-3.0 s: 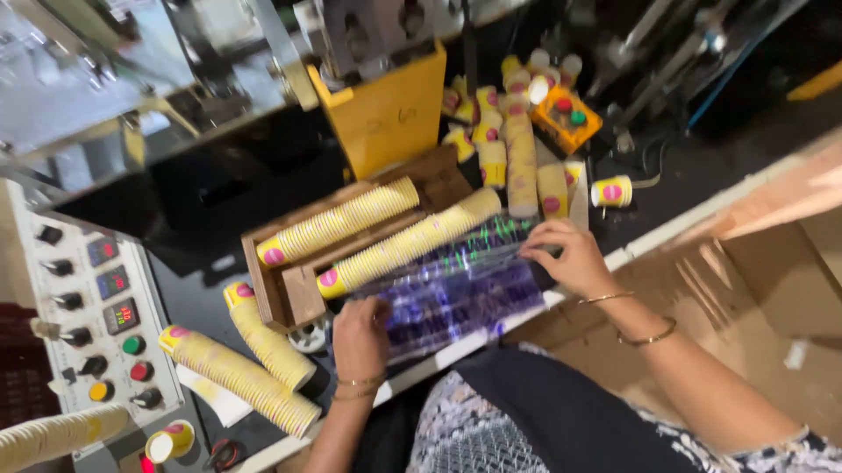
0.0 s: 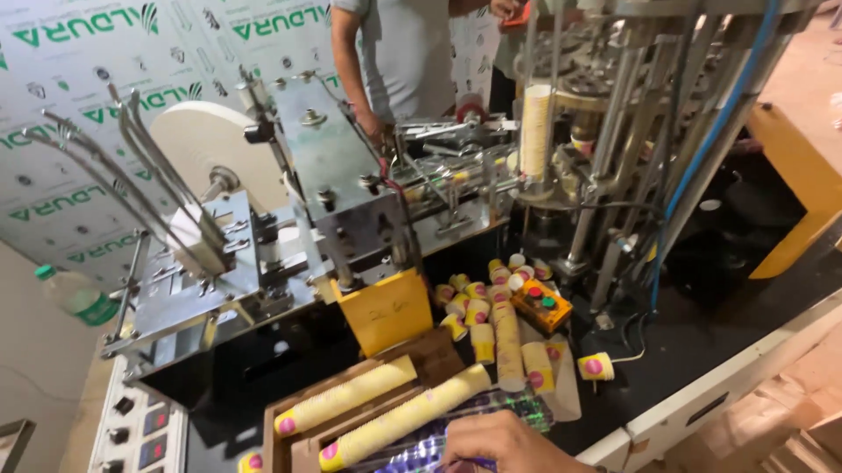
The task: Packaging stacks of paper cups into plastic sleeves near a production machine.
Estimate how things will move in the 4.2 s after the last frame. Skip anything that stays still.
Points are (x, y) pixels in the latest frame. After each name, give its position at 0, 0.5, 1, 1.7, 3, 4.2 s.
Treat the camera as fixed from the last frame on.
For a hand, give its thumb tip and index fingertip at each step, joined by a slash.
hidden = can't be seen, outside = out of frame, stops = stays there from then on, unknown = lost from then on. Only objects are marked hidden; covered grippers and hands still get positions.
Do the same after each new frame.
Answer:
clear plastic sleeve with purple print: (428, 460) outside outside outside (468, 468) (485, 410)
right hand: (452, 472)/(459, 464) outside outside outside/(436, 470) (472, 434)/(472, 423) (525, 341)/(515, 344)

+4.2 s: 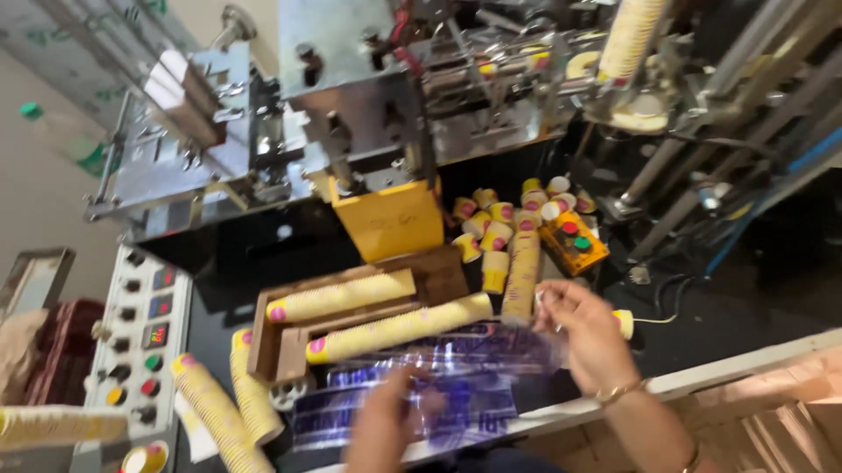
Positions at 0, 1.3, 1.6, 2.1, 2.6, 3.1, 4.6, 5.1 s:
stack of yellow paper cups: (341, 294) (336, 355) (398, 436) outside outside outside outside outside
clear plastic sleeve with purple print: (480, 361) hidden (475, 382) (520, 385) (556, 364) (530, 364) outside outside
left hand: (434, 398)/(427, 358) (314, 308)/(310, 278) (372, 344)/(376, 302) (486, 402)/(479, 342) (506, 430)/(486, 344) (504, 412)/(487, 350) unknown

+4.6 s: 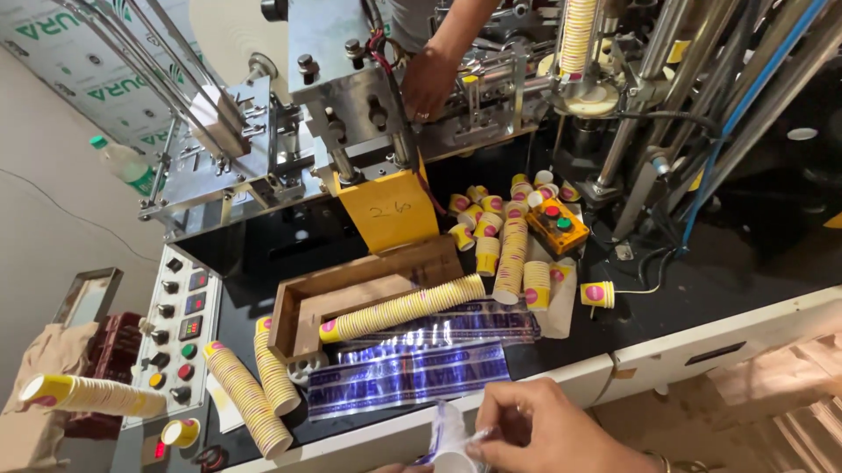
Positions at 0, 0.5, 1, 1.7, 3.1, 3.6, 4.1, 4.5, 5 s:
stack of yellow paper cups: (453, 464) (521, 459) (567, 455) (484, 460) (670, 470) hidden hidden hidden hidden
long stack of yellow paper cups: (403, 309) (403, 309) (403, 309) (403, 309) (403, 309) (403, 309) (342, 243) (282, 214) (305, 220)
clear plastic sleeve with purple print: (450, 436) (469, 463) (577, 453) (487, 447) outside hidden hidden hidden hidden
right hand: (477, 458)/(491, 450) outside (482, 470)/(490, 460) (489, 458)/(494, 442) outside/(664, 472) outside (482, 281)/(488, 274) (454, 268)/(459, 269) (427, 268)/(416, 245)

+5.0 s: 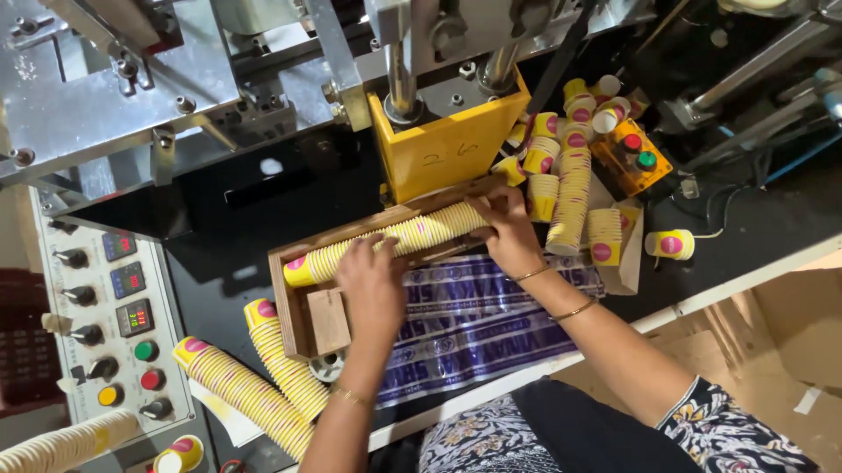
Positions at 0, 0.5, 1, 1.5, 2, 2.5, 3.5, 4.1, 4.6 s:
long stack of yellow paper cups: (392, 240) (394, 236) (389, 238) (384, 242) (375, 250) stops
short stack of yellow paper cups: hidden hidden hidden (495, 205) (505, 272) (485, 302) stops
clear plastic sleeve with purple print: (474, 352) (474, 352) (474, 352) (474, 352) (474, 352) (457, 363) (597, 362) (355, 335) outside
left hand: (401, 262)/(393, 239) (429, 248)/(413, 211) (458, 240)/(436, 208) (464, 234)/(453, 203) (445, 314)/(442, 301) (440, 400)/(443, 377) (612, 376)/(632, 365) (262, 263)/(261, 222) (393, 366)/(361, 324)
right hand: (480, 227)/(471, 198) (466, 235)/(460, 198) (473, 230)/(460, 197) (472, 237)/(462, 201) (492, 293)/(486, 260) (543, 390)/(531, 369) (431, 347)/(419, 291) (395, 367)/(367, 364) (403, 405)/(381, 385)

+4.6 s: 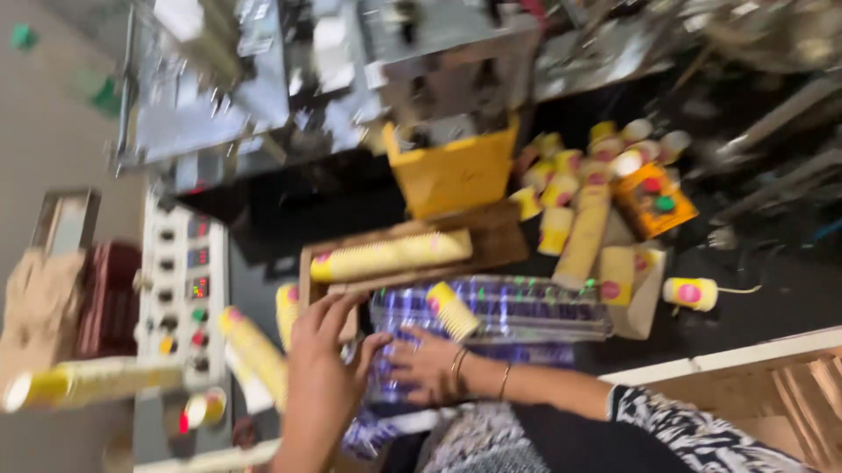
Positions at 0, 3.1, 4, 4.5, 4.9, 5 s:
clear plastic sleeve with purple print: (382, 431) (463, 306) (474, 347) (484, 344) (480, 349) (458, 313)
right hand: (408, 398)/(391, 377) (609, 269)/(599, 290) (477, 362)/(470, 344) (491, 337)/(492, 323) (500, 329)/(494, 329) (513, 352)/(497, 353)

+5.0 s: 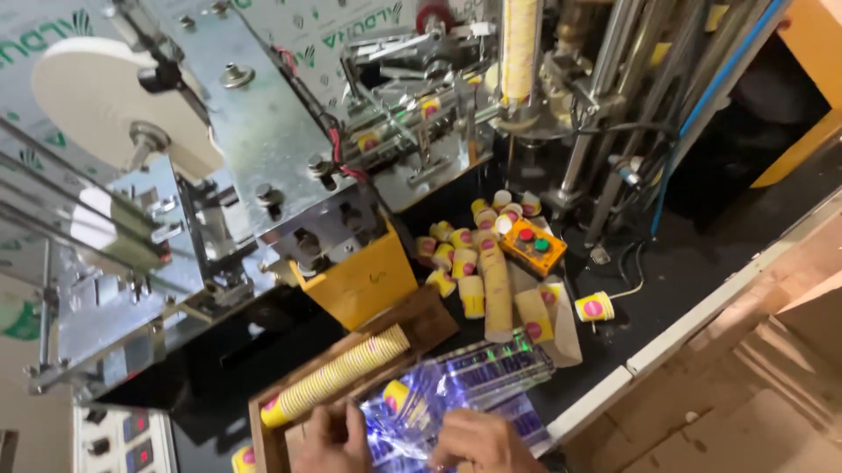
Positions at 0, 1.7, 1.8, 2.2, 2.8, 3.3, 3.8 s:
long stack of yellow paper cups: (334, 376) hidden (304, 396) (378, 410) outside outside outside
clear plastic sleeve with purple print: (414, 418) (387, 374) (411, 378) (528, 395) (624, 399) (491, 460) (405, 436)
right hand: (463, 434)/(450, 441) (417, 400)/(429, 403) (434, 406)/(447, 413) (505, 290)/(502, 281) (678, 174)/(676, 185) (469, 400)/(474, 391) (450, 452)/(438, 448)

